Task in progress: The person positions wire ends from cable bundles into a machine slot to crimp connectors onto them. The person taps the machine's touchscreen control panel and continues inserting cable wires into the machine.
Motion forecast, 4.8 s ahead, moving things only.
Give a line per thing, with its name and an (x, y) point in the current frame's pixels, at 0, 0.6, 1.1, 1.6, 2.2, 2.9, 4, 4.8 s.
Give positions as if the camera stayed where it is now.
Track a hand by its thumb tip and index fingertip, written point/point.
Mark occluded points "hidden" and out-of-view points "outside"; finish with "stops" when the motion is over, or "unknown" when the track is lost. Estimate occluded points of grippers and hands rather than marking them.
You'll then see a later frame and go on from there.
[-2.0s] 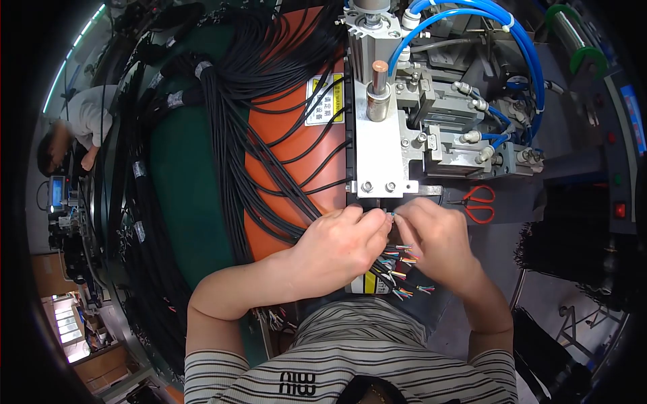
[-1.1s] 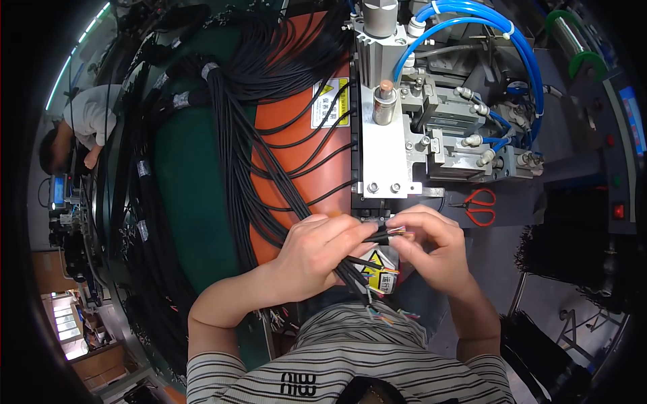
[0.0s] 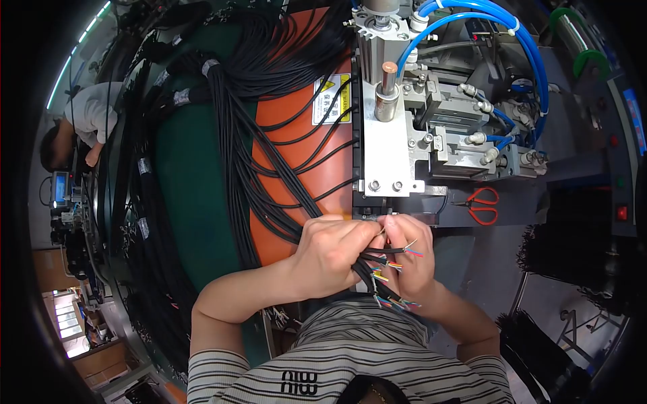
left hand: (379, 250)/(380, 231) (378, 254)/(382, 234) (378, 253)/(379, 237) (379, 252)/(377, 238) (369, 251)/(385, 218) (373, 245)/(391, 219) (374, 248)/(382, 224) (379, 246)/(378, 237)
right hand: (385, 240)/(384, 218) (403, 233)/(392, 224) (399, 230)/(392, 221) (398, 227)/(395, 218) (403, 225)/(409, 225) (402, 221)/(406, 216) (406, 227)/(397, 214) (390, 246)/(387, 222)

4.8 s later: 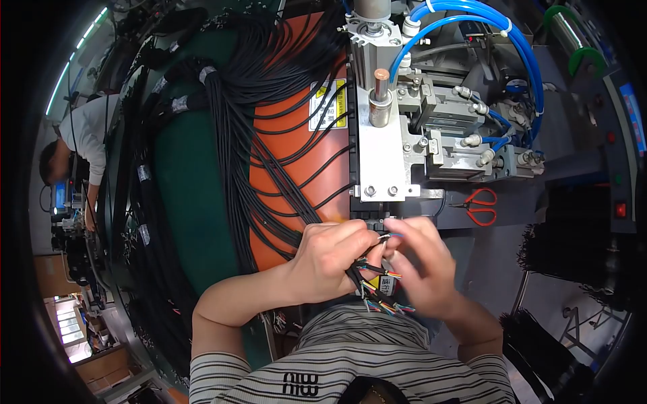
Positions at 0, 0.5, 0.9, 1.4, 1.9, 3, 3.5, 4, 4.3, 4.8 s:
bunch of black cables with colored wire ends: (303, 210) (304, 211) (304, 211) (303, 208) (303, 208) (308, 207) (280, 200) (289, 201) (298, 206) (308, 211)
left hand: (376, 250)/(375, 241) (378, 250)/(374, 244) (372, 259)/(377, 236) (364, 250)/(380, 221) (366, 254)/(385, 223) (372, 249)/(385, 221) (335, 247)/(352, 220) (355, 250)/(360, 227) (366, 248)/(370, 231) (378, 261)/(384, 242)
right hand: (387, 250)/(384, 226) (400, 238)/(386, 224) (399, 231)/(404, 230) (399, 225)/(403, 222) (399, 226)/(403, 223) (402, 222)/(406, 217) (402, 232)/(406, 224) (379, 251)/(373, 233) (393, 246)/(388, 231) (388, 245)/(385, 228)

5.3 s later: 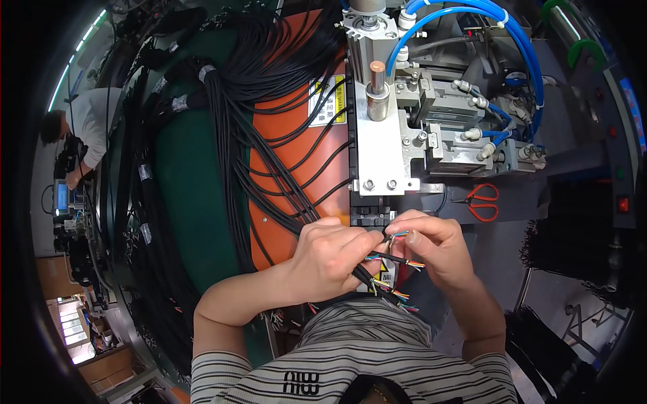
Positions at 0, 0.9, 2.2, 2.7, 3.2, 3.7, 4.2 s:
bunch of black cables with colored wire ends: (303, 208) (304, 207) (307, 204) (306, 199) (277, 186) (292, 207) (302, 203)
left hand: (382, 259)/(379, 240) (366, 251)/(381, 220) (373, 242)/(388, 217) (374, 237)/(386, 217) (325, 232)/(346, 214) (350, 248)/(370, 224) (376, 247)/(384, 235)
right hand: (401, 239)/(389, 225) (399, 224)/(407, 224) (402, 225)/(410, 226) (402, 218)/(407, 215) (402, 213)/(405, 214) (396, 238)/(393, 217) (394, 237)/(390, 218)

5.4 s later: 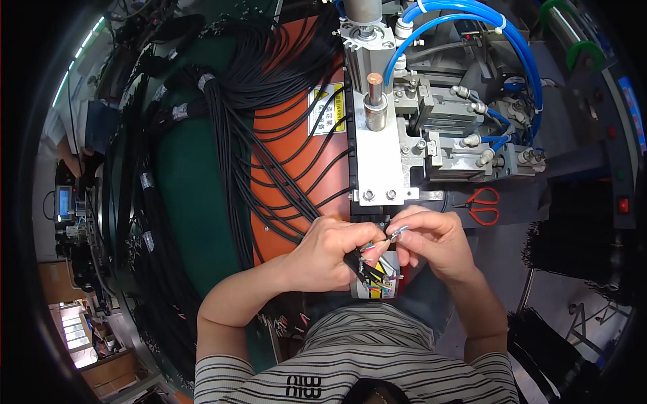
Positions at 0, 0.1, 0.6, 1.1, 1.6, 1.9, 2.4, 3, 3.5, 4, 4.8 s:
bunch of black cables with colored wire ends: (305, 207) (305, 207) (307, 215) (311, 215) (313, 214) (312, 214) (313, 213) (315, 216) (318, 218) (316, 215) (310, 209)
left hand: (377, 251)/(376, 249) (375, 253)/(375, 251) (367, 259)/(384, 223) (371, 253)/(391, 225) (370, 252)/(392, 224) (368, 252)/(391, 225) (369, 252)/(391, 224) (370, 253)/(382, 231) (371, 256)/(374, 243) (373, 249)/(392, 223) (368, 252)/(390, 224)
right hand: (399, 237)/(388, 229) (398, 236)/(390, 230) (401, 231)/(406, 228) (405, 231)/(407, 228) (404, 225)/(403, 221) (404, 224)/(405, 222) (402, 226)/(404, 224) (403, 225)/(403, 220) (401, 227)/(411, 228) (403, 224)/(406, 222) (403, 228)/(405, 218)

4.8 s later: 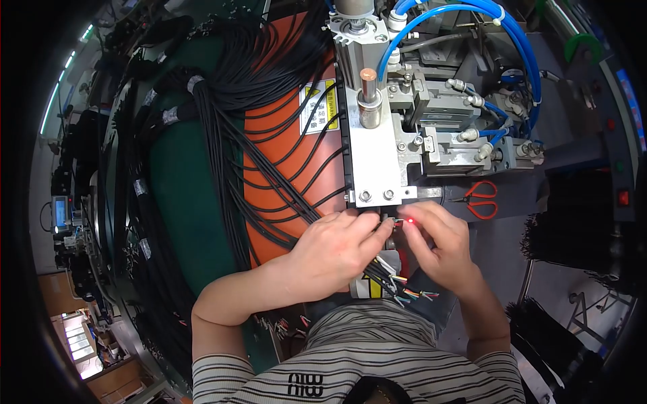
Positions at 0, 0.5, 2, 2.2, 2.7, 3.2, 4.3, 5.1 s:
bunch of black cables with colored wire ends: (305, 211) (304, 211) (299, 214) (295, 212) (299, 212) (300, 218) (307, 216) (279, 208)
left hand: (367, 252)/(388, 223) (364, 251)/(391, 223) (376, 255)/(383, 240) (375, 254)/(375, 243) (380, 249)/(376, 243) (374, 253)/(377, 241) (373, 251)/(388, 224) (351, 254)/(361, 232)
right hand: (401, 226)/(403, 217) (401, 226)/(406, 219) (393, 242)/(385, 225) (384, 243)/(385, 217) (398, 236)/(383, 226) (395, 236)/(397, 232) (402, 221)/(402, 218) (386, 257)/(380, 245)

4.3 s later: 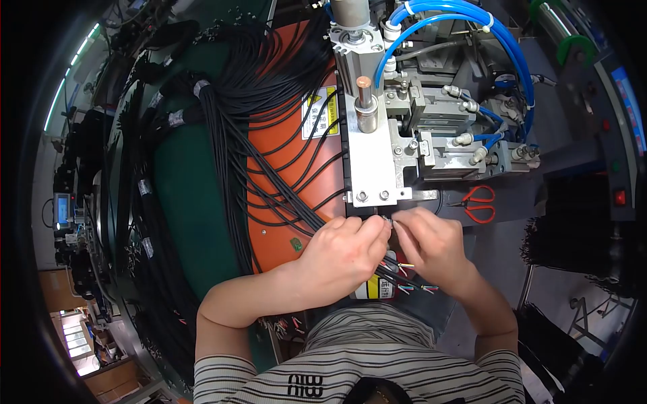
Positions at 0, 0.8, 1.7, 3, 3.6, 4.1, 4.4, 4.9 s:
bunch of black cables with colored wire ends: (307, 217) (280, 209) (298, 213) (299, 214) (301, 219) stops
left hand: (370, 251)/(385, 225) (349, 254)/(358, 232) (364, 255)/(374, 234) (378, 245)/(375, 239) (373, 253)/(375, 244) (357, 254)/(382, 221) (362, 255)/(387, 224) (364, 251)/(386, 223)
right hand: (399, 223)/(399, 220) (383, 257)/(377, 245) (389, 237)/(391, 233) (396, 236)/(386, 227) (393, 233)/(392, 229) (396, 229)/(399, 227) (397, 231)/(400, 227) (399, 224)/(399, 219)

